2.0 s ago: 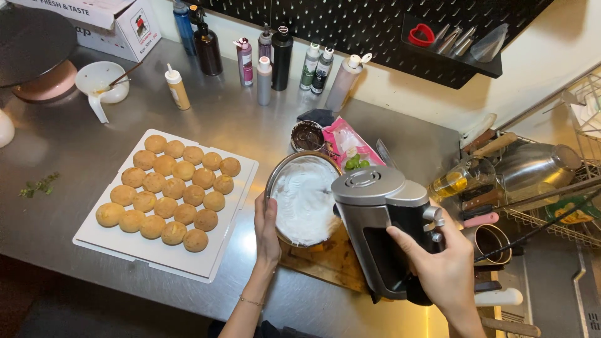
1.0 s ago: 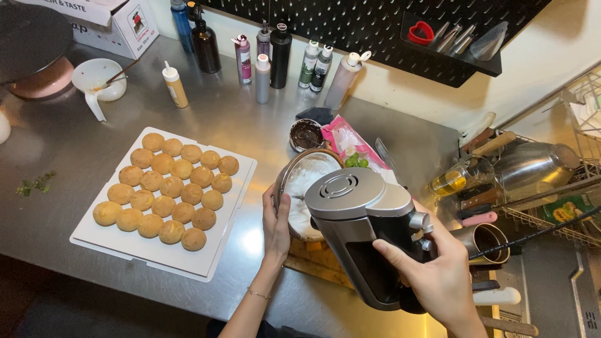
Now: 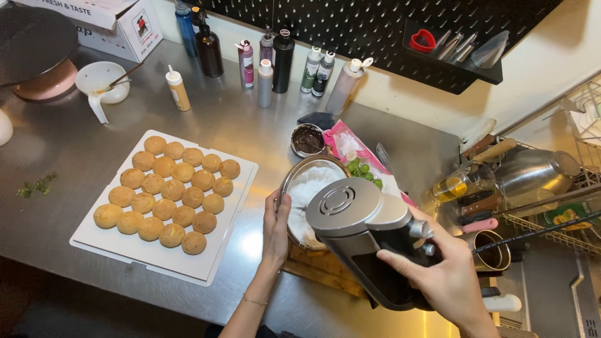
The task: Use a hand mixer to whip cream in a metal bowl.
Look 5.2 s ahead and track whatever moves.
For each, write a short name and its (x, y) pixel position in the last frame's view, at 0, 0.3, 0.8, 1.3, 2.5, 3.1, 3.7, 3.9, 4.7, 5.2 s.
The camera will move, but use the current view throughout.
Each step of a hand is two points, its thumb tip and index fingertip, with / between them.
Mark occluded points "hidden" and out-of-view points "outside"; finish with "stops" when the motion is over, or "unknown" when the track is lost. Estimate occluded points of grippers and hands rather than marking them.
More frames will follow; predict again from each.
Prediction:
silver and black hand mixer: (368, 239) (381, 226) (383, 248) (386, 234) (379, 239) (377, 258) (381, 240) (386, 235) (380, 235) (389, 240)
left hand: (285, 197)/(285, 189) (290, 201)/(289, 192) (278, 198)/(278, 187) (272, 196)/(277, 187) (277, 201)/(278, 190) (278, 201)/(278, 190) (289, 203)/(292, 196) (291, 205)/(289, 196) (287, 206)/(291, 197) (284, 199)/(285, 188)
right hand: (387, 251)/(399, 206) (395, 239)/(412, 199) (403, 253)/(411, 228) (400, 232)/(416, 200) (390, 239)/(408, 205) (391, 270)/(406, 224) (398, 248)/(413, 219) (399, 244)/(416, 210) (395, 238)/(405, 223) (404, 243)/(414, 228)

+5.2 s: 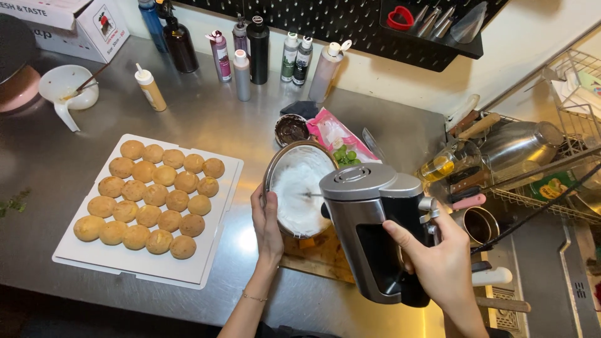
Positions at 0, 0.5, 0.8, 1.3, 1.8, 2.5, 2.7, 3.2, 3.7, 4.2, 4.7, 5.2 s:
silver and black hand mixer: (374, 227) (378, 214) (370, 247) (386, 212) (374, 210) (403, 201) (413, 223) (410, 205) (395, 205) (403, 206) (399, 207) (404, 210)
metal bowl of whipped cream: (300, 190) (306, 192) (300, 190) (306, 201) (307, 202) (317, 184) (319, 175) (329, 185) (325, 179) (319, 178) (324, 179) (326, 179)
left hand: (268, 195)/(269, 183) (274, 197)/(275, 184) (265, 194)/(268, 181) (271, 198)/(273, 189) (274, 197)/(277, 190) (288, 185)/(302, 170) (282, 181)/(295, 166) (295, 185)/(303, 175) (291, 178)/(293, 167) (281, 176)/(292, 167) (291, 180)/(298, 172) (292, 179)/(298, 172)
right hand: (389, 228)/(398, 212) (391, 215)/(405, 208) (388, 254)/(399, 221) (396, 213)/(414, 180) (384, 215)/(402, 180) (397, 216)/(431, 169) (409, 228)/(444, 189) (417, 204)/(438, 180) (406, 202)/(420, 191) (417, 204)/(433, 189) (410, 211)/(427, 192) (412, 212)/(439, 177)

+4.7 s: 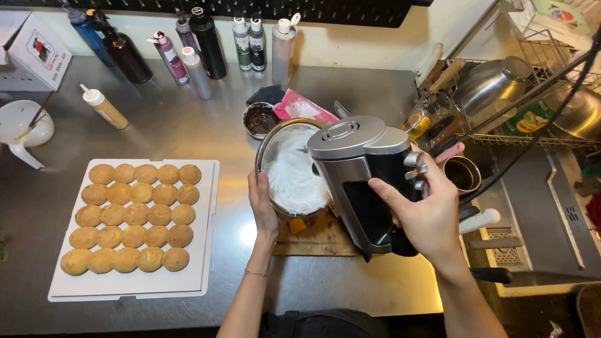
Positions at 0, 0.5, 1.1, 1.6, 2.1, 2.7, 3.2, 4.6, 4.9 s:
silver and black hand mixer: (364, 180) (368, 182) (371, 176) (360, 204) (355, 200) (355, 189) (360, 179) (371, 181) (370, 208)
metal bowl of whipped cream: (295, 167) (297, 166) (302, 168) (289, 164) (285, 166) (286, 168) (290, 168) (298, 180) (289, 168)
left hand: (260, 175)/(268, 165) (261, 174)/(268, 165) (267, 171)/(272, 161) (253, 174)/(255, 160) (248, 176)/(256, 165) (249, 178)/(257, 165) (254, 178)/(263, 167) (264, 179)/(266, 170) (251, 177)/(255, 165)
right hand: (375, 182)/(389, 159) (375, 182)/(395, 142) (383, 179)/(403, 139) (376, 204)/(383, 171) (367, 196)/(377, 165) (366, 186)/(378, 165) (369, 174)/(385, 159) (383, 178)/(400, 155) (385, 210)/(394, 175)

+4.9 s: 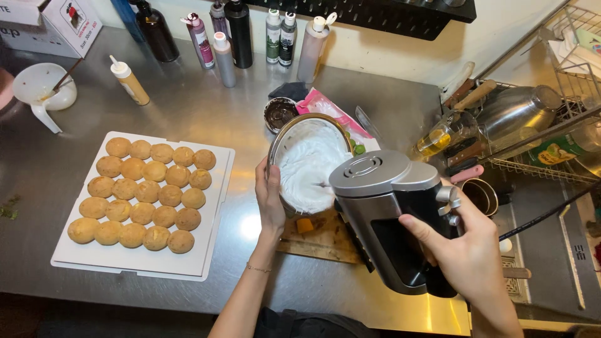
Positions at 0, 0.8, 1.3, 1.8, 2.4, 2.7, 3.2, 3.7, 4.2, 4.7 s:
silver and black hand mixer: (393, 216) (386, 208) (392, 199) (386, 190) (384, 211) (382, 204) (394, 188) (387, 216) (373, 212) (395, 223)
metal bowl of whipped cream: (310, 164) (298, 159) (302, 168) (306, 172) (302, 171) (303, 171) (307, 168) (304, 175) (314, 190) (310, 175)
left hand: (272, 168)/(276, 157) (257, 167)/(266, 156) (266, 172)/(269, 159) (271, 177)/(278, 167) (267, 179)/(271, 167) (268, 178)/(275, 168) (271, 176)/(275, 162) (267, 177)/(271, 167) (287, 183)/(289, 175) (275, 179)/(275, 167)
right hand: (408, 220)/(421, 186) (398, 213)/(416, 171) (408, 198)/(422, 165) (397, 192)/(419, 155) (396, 211)/(413, 173) (395, 207)/(415, 167) (408, 189)/(423, 183) (400, 227)/(420, 178) (390, 225)/(408, 178) (412, 225)/(424, 197)

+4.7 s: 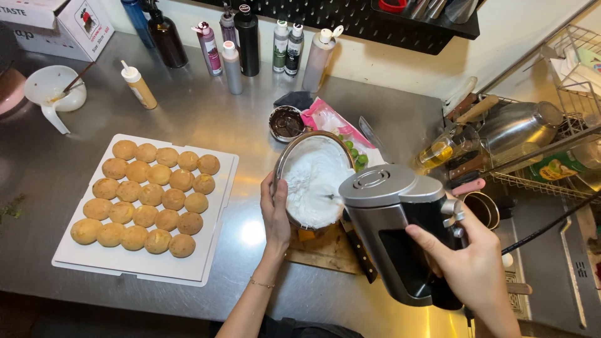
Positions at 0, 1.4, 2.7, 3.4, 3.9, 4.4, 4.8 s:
silver and black hand mixer: (398, 229) (398, 196) (378, 218) (381, 208) (377, 220) (377, 224) (386, 214)
metal bowl of whipped cream: (315, 180) (309, 177) (308, 182) (313, 181) (309, 179) (301, 176) (301, 175)
left hand: (279, 183)/(280, 171) (273, 184)/(278, 168) (274, 187)/(280, 173) (282, 185)/(285, 171) (273, 184)/(282, 170) (264, 189)/(267, 167) (271, 191)/(263, 167)
right hand: (415, 232)/(427, 204) (411, 196)/(428, 193) (397, 229)/(412, 201) (394, 216)/(411, 194) (388, 225)/(407, 189) (447, 201)/(409, 187) (402, 217)/(417, 181)

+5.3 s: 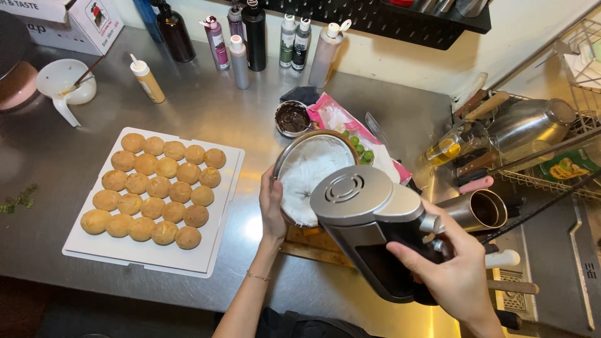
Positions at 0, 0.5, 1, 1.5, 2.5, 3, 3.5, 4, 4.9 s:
silver and black hand mixer: (374, 230) (393, 210) (383, 215) (396, 194) (381, 224) (382, 225) (377, 212) (389, 211) (382, 205)
metal bowl of whipped cream: (315, 178) (308, 171) (304, 166) (311, 170) (307, 173) (305, 174) (305, 172) (302, 170) (302, 166)
left hand: (276, 182)/(279, 165) (271, 177)/(274, 159) (265, 173)/(271, 156) (277, 176)/(278, 159) (268, 179)/(272, 162) (264, 179)/(273, 165) (272, 175)/(274, 164) (269, 173)/(271, 163) (285, 169)/(271, 153)
right hand: (394, 247)/(410, 196) (409, 223)/(423, 196) (404, 228)/(417, 191) (421, 202)/(430, 191) (409, 237)/(419, 198) (409, 237)/(419, 199) (409, 216)/(414, 175) (486, 180)/(421, 174) (446, 196)/(416, 164)

